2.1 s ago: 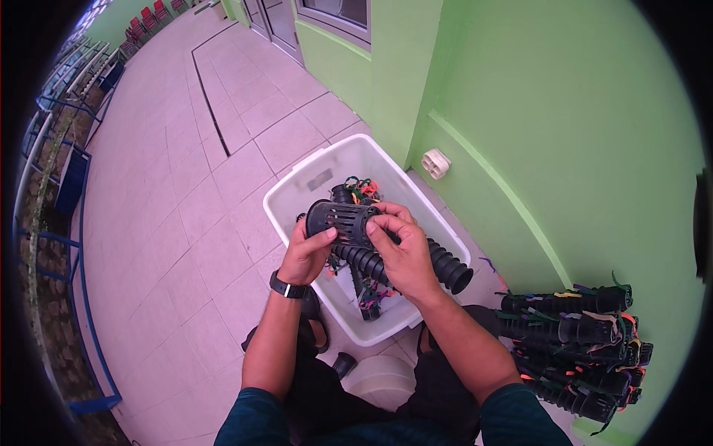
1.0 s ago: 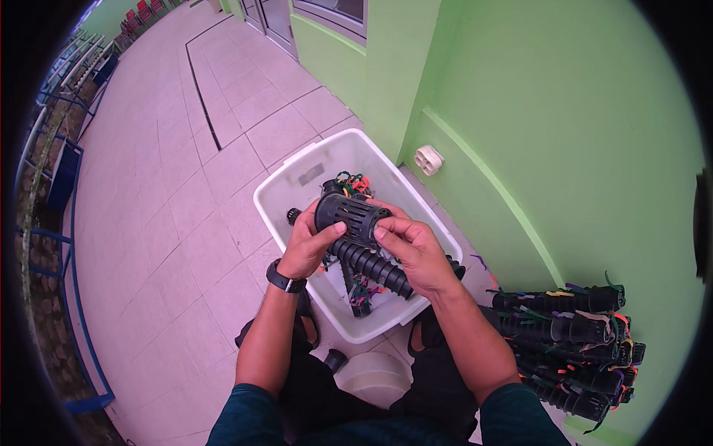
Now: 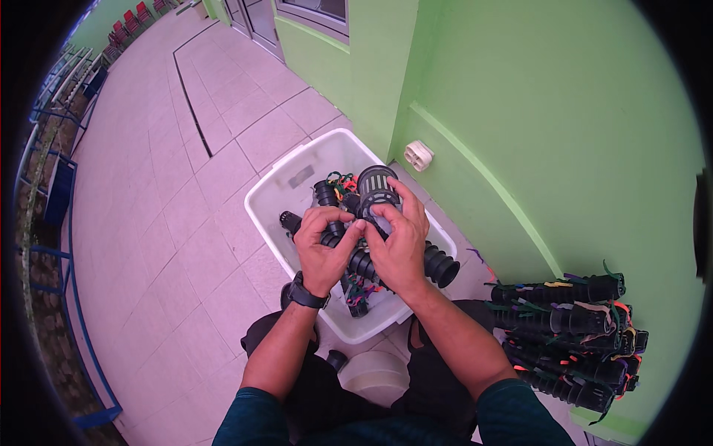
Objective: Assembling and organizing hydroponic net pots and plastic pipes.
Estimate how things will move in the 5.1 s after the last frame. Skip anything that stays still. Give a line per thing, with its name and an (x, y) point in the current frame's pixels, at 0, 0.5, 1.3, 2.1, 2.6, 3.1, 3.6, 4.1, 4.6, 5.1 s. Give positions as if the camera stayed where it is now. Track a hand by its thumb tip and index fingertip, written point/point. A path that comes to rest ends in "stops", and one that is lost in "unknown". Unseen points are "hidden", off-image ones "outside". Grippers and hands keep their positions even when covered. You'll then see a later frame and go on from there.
black slotted net pot: (378, 194) (377, 191) (416, 213) (410, 324) (407, 333) (528, 377) (654, 312) (611, 279) hidden hidden
gray fabric wick strip: (363, 223) (360, 217) (367, 214) (432, 320) (438, 334) (521, 354) (665, 306) (609, 263) hidden hidden
black slotted net pot: hidden hidden hidden (377, 327) (377, 327) (377, 327) (377, 327) (377, 327) (382, 335) (387, 343)
left hand: (357, 224)/(348, 219) (355, 219)/(351, 218) (305, 224)/(299, 213) (416, 353)/(423, 295) (404, 361)/(414, 308) (418, 366)/(426, 318) (352, 284)/(352, 259) (331, 288)/(330, 267) (279, 275)/(272, 255) (267, 294)/(259, 274)
right hand: (367, 227)/(375, 214) (365, 225)/(371, 212) (404, 229)/(429, 189) (476, 321)/(457, 320) (478, 334)/(461, 344) (518, 387)/(570, 354) (660, 317)/(672, 304) (612, 282)/(624, 266) (500, 333)/(501, 323) (355, 326)/(363, 305)

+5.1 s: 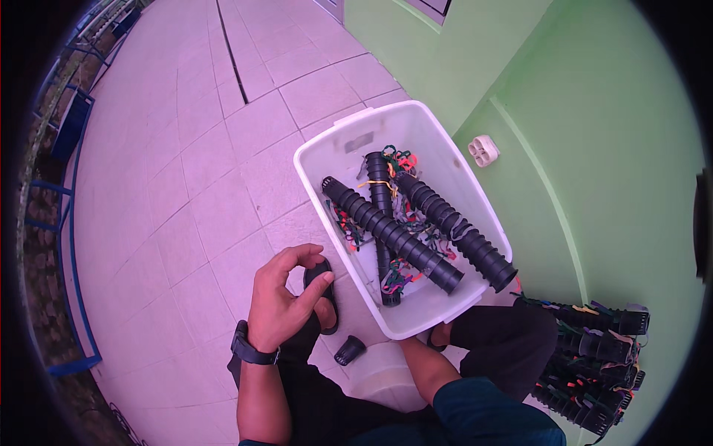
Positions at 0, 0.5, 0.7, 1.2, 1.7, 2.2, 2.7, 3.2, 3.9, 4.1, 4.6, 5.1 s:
black slotted net pot: (413, 338) (415, 345) (435, 363) (303, 270) (318, 261) (357, 211) (339, 195) (357, 188) (364, 192) (362, 188) (394, 207) (401, 214)
green fabric wick strip: hidden hidden hidden (395, 154) (389, 157) (439, 185) (476, 204) (460, 188) (457, 200) (469, 203) (468, 200) (481, 219)
orange fabric wick strip: (409, 162) (409, 162) (409, 162) (409, 162) (413, 177) (418, 198) (440, 221) (398, 221) hidden hidden hidden (347, 188)
left hand: (326, 276)/(318, 249) (350, 290)/(345, 272) (390, 363)/(417, 315) (301, 250)/(289, 225) (325, 285)/(306, 294) (347, 211)/(353, 205) (338, 197)/(338, 189) (359, 193)/(361, 179) (360, 195)/(366, 178) (358, 189)/(365, 170) (390, 207)/(393, 191) (401, 217)/(402, 198)
right hand: (375, 314)/(388, 294) (410, 339)/(417, 333) (442, 356)/(418, 340) (408, 185)/(408, 186) (397, 165)/(401, 167) (436, 176)/(430, 166) (479, 202)/(467, 201) (457, 216)/(451, 211) (447, 219)/(437, 218) (461, 207)/(450, 203) (466, 206)/(454, 204) (457, 214)/(456, 207)

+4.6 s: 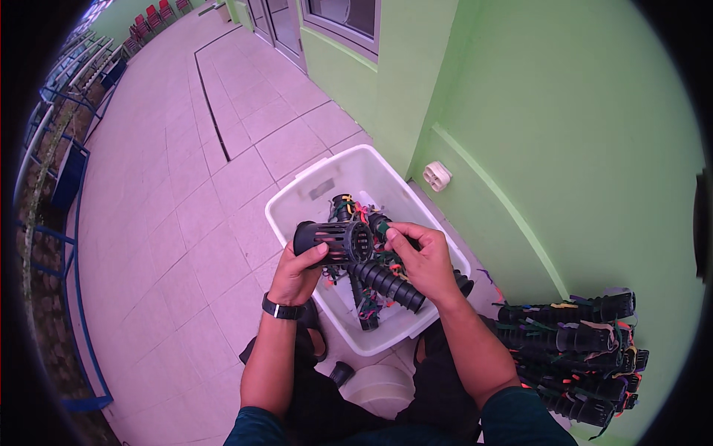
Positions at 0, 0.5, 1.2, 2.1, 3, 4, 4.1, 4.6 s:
black slotted net pot: (333, 243) (337, 249) (353, 255) (351, 258) (349, 251) (358, 239) (376, 230) (398, 229)
green fabric wick strip: (384, 230) (398, 243) (406, 248) (407, 257) (399, 252) (387, 265) (386, 256) (387, 247)
left hand: (322, 244)/(327, 231) (331, 251)/(335, 236) (346, 261)/(358, 243) (338, 269)/(351, 241) (339, 244)/(348, 238) (346, 238)/(346, 224) (351, 237)/(331, 219) (374, 243)/(368, 241)
right hand: (389, 234)/(382, 233) (384, 241)/(383, 236) (391, 243)/(391, 235) (388, 266)/(398, 248) (402, 244)/(395, 240) (367, 269)/(370, 261) (369, 265)/(375, 255) (384, 252)/(391, 242)

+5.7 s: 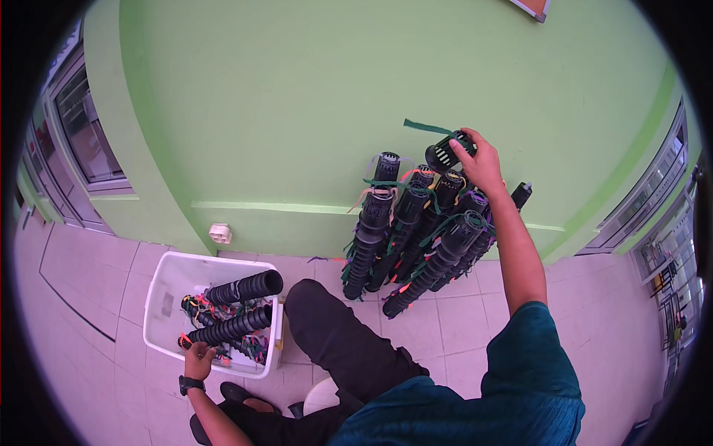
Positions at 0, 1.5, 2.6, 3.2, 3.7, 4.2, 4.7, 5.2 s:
black slotted net pot: (296, 409) (296, 409) (224, 380) (194, 375) (220, 355) (226, 347) (195, 305) (190, 296)
gray fabric wick strip: hidden hidden hidden hidden (183, 312) (191, 310) (191, 279) (193, 257)
left hand: (211, 352)/(203, 346) (176, 372)/(169, 369) (198, 372)/(196, 370) (171, 368)/(170, 373) (180, 320)/(183, 316) (195, 312)/(202, 312) (165, 302)/(175, 301) (163, 295)/(174, 291)
right hand: (454, 143)/(464, 131) (287, 378)/(280, 377) (193, 353)/(193, 355) (213, 305)/(214, 298) (185, 303)/(185, 307) (187, 305)/(179, 298) (190, 281)/(192, 282) (188, 257)/(187, 257)

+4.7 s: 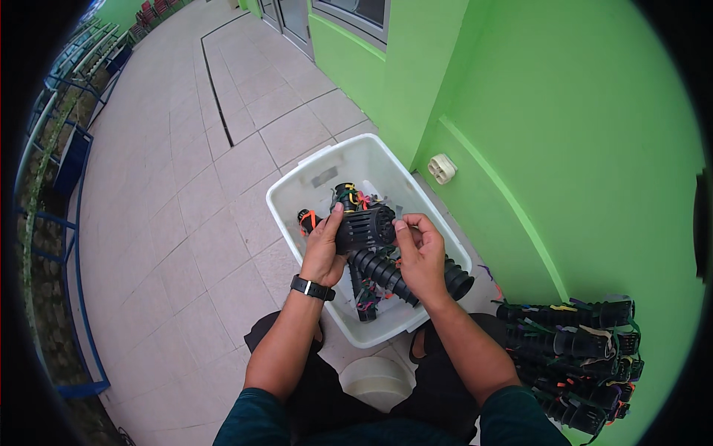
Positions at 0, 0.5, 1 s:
gray fabric wick strip: (399, 220) (430, 206) (423, 216)
right hand: (398, 223)/(397, 222) (426, 202)/(422, 198) (413, 210)/(415, 209)

